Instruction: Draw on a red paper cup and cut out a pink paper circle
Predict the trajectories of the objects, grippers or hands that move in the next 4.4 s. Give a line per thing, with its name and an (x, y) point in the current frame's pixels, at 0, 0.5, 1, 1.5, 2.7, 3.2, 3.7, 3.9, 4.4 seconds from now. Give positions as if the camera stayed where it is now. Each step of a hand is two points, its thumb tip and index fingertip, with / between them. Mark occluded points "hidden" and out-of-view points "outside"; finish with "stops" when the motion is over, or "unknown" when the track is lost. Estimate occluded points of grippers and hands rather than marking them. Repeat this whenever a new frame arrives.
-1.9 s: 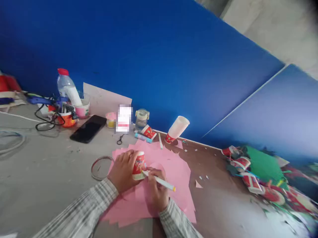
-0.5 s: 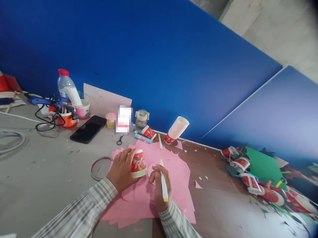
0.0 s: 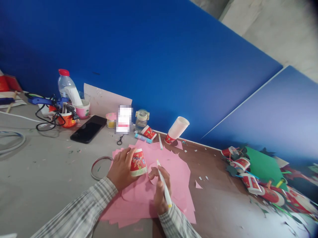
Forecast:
white marker with yellow end: (164, 184) (158, 187) (156, 187) (157, 187) (156, 186) (157, 185) (157, 186) (157, 185) (161, 183)
right hand: (161, 182)/(157, 169) (152, 181)/(148, 179) (149, 182)/(146, 179) (150, 181)/(145, 180) (150, 181)/(145, 179) (150, 180)/(146, 179) (150, 180)/(146, 179) (151, 180)/(146, 179) (154, 177)/(150, 177)

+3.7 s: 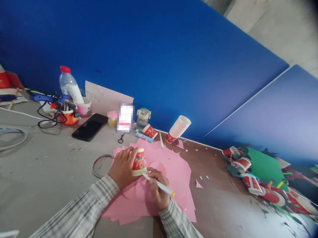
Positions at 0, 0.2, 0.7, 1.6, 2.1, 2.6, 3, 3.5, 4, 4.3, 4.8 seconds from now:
white marker with yellow end: (158, 184) (159, 184) (162, 181) (161, 181) (161, 182) (161, 181) (160, 180) (166, 178) (162, 176) (155, 175) (158, 175)
left hand: (144, 172)/(139, 148) (144, 172)/(139, 148) (144, 171)/(139, 148) (144, 171)/(140, 148) (144, 172)/(140, 148) (144, 172)/(140, 149) (144, 171)/(139, 149) (144, 172)/(139, 148) (144, 174)/(139, 147) (146, 172)/(139, 147) (146, 178)/(139, 147)
right hand: (151, 179)/(147, 177) (152, 178)/(148, 178) (155, 175)/(151, 176) (154, 176)/(150, 175) (154, 176)/(150, 177) (154, 175)/(150, 175) (154, 175)/(150, 175) (162, 172)/(158, 164) (155, 174)/(156, 164) (150, 174)/(150, 163) (152, 175)/(153, 166)

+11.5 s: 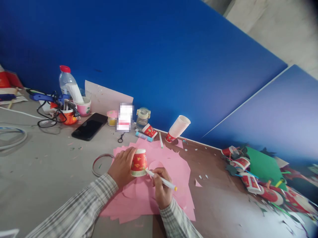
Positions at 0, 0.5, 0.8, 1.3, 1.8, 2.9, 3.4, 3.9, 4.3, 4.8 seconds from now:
right hand: (156, 174)/(152, 175) (156, 173)/(152, 174) (156, 174)/(152, 175) (156, 174)/(152, 174) (155, 173)/(151, 174) (156, 174)/(151, 175) (155, 174)/(151, 174) (155, 174)/(152, 174) (158, 174)/(154, 174) (158, 176)/(157, 167)

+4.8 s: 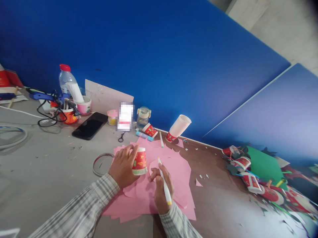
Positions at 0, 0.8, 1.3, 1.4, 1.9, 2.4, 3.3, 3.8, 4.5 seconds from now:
white marker with yellow end: (164, 181) (157, 179) (159, 183) stops
right hand: (158, 176)/(157, 167) (151, 176)/(148, 168) (154, 177)/(150, 175) stops

